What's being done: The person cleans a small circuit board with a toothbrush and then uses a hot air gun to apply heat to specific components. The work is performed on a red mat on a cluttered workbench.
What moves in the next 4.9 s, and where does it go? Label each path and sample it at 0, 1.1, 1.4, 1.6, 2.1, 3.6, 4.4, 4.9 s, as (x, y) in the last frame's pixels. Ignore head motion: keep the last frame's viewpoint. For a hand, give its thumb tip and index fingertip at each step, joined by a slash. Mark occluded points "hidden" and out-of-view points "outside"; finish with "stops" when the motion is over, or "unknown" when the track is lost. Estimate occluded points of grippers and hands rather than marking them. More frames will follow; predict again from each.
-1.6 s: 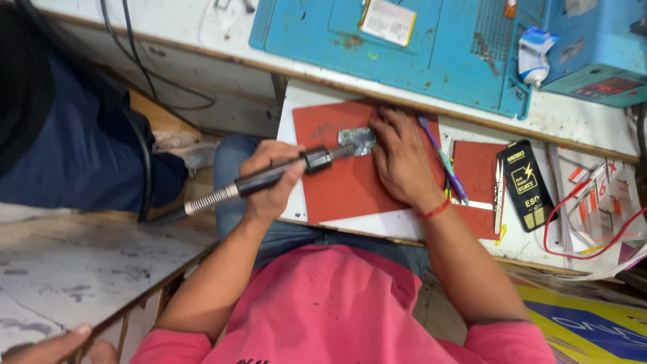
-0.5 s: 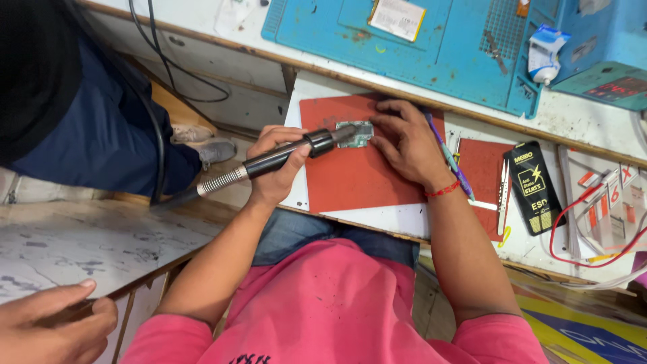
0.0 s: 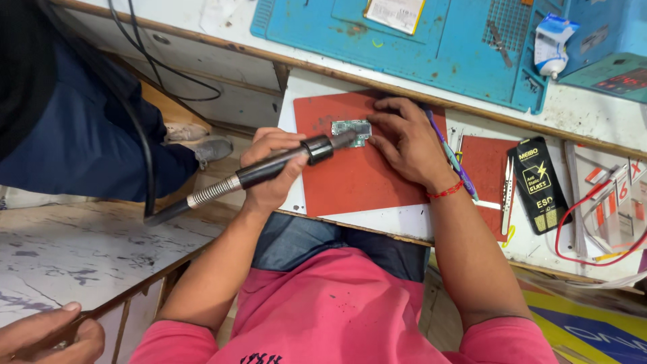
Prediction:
left hand: (306, 160)/(297, 148) (301, 151)/(293, 143) (306, 165)/(298, 155) (303, 159)/(295, 150) (306, 164)/(299, 156) (296, 155)/(290, 148) (302, 163)/(293, 151) (289, 150)/(282, 142)
right hand: (373, 142)/(372, 119) (374, 141)/(371, 117) (374, 145)/(371, 120) (374, 143)/(372, 119) (374, 142)/(373, 118) (374, 145)/(370, 119) (372, 145)/(370, 116) (392, 133)/(387, 114)

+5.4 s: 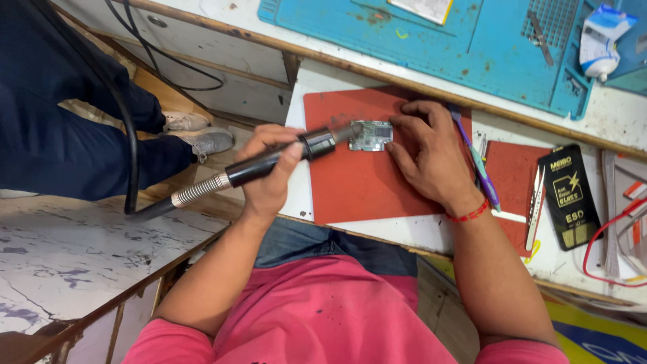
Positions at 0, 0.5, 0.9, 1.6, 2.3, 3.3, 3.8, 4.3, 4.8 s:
black hot air gun: (280, 159) (281, 156) (284, 165) (278, 163) (280, 162) (284, 157) (292, 174) (297, 185) (287, 165)
small green circuit board: (371, 135) (368, 140) (367, 139) (368, 137) (371, 137) (374, 138) (377, 139) (378, 143) (381, 145)
left hand: (295, 148)/(293, 141) (297, 146)/(291, 141) (308, 161)/(301, 153) (297, 152)/(290, 145) (302, 152)/(294, 144) (301, 150)/(294, 140) (314, 167)/(309, 157) (319, 176)/(316, 166) (304, 157)/(300, 147)

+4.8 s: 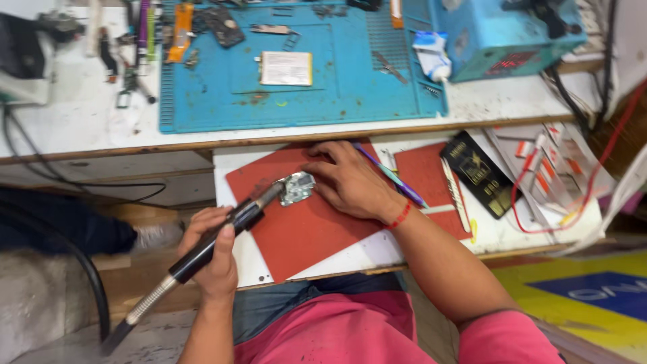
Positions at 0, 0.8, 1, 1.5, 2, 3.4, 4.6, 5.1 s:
black hot air gun: (217, 241) (214, 244) (234, 253) (222, 244) (216, 244) (228, 247) (231, 250) (233, 249)
left hand: (230, 228)/(224, 220) (226, 228)/(220, 222) (253, 242)/(241, 233) (239, 230)/(233, 224) (228, 229)/(222, 223) (248, 236)/(237, 228) (251, 238)/(233, 227) (256, 240)/(242, 230)
right hand: (316, 184)/(305, 165) (309, 185)/(300, 164) (311, 184)/(302, 164) (327, 183)/(392, 147) (318, 188)/(306, 165) (313, 184)/(299, 162) stops

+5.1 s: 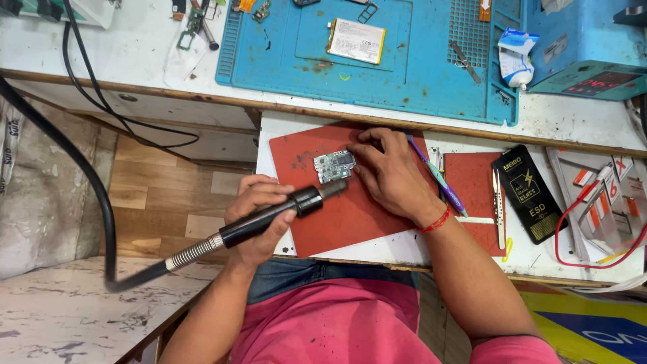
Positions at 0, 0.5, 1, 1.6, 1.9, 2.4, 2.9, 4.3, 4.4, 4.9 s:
black hot air gun: (271, 217) (270, 220) (272, 220) (268, 212) (252, 208) (261, 210) (265, 218) (269, 223) (255, 209) (255, 211)
left hand: (294, 214)/(283, 201) (296, 212)/(284, 201) (297, 215)/(284, 201) (287, 205)/(277, 195) (270, 195)/(261, 188) (284, 203)/(270, 189) (288, 212)/(278, 200) (295, 215)/(281, 202) (278, 198)/(265, 188) (276, 201)/(265, 191)

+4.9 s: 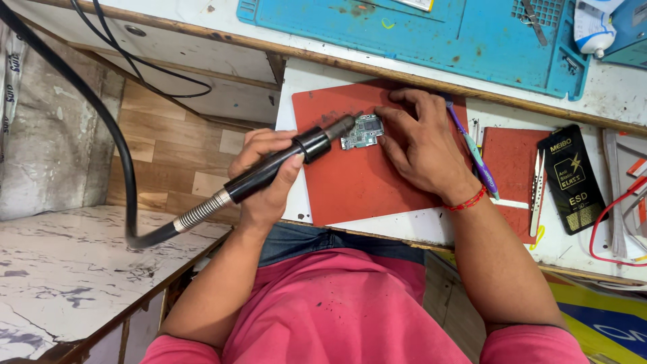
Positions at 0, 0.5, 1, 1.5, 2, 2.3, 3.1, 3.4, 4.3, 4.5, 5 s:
black hot air gun: (278, 167) (276, 165) (291, 173) (284, 171) (281, 170) (271, 169) (285, 182) (275, 167) (288, 178) (284, 169) (277, 166)
left hand: (301, 158)/(290, 146) (295, 154)/(287, 144) (313, 170)/(305, 156) (304, 161)/(299, 150) (301, 165)/(297, 157) (287, 163)/(289, 157) (304, 175)/(299, 167) (293, 155)/(287, 149) (308, 167)/(299, 159) (305, 158)/(296, 151) (294, 154)/(289, 147)

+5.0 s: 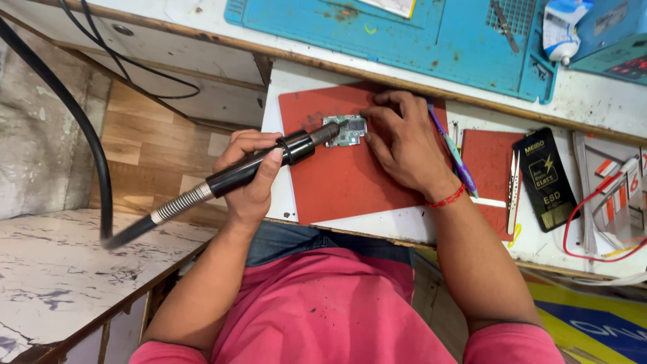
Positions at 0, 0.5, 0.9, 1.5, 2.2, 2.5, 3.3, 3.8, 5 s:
black hot air gun: (261, 166) (260, 165) (269, 177) (265, 170) (252, 160) (267, 193) (260, 177) (266, 183) (273, 188)
left hand: (278, 153)/(273, 146) (280, 152)/(270, 143) (294, 168)/(283, 156) (287, 160)/(279, 151) (275, 154)/(265, 147) (292, 184)/(284, 170) (284, 169)/(269, 157) (292, 179)/(277, 165) (295, 183)/(284, 169)

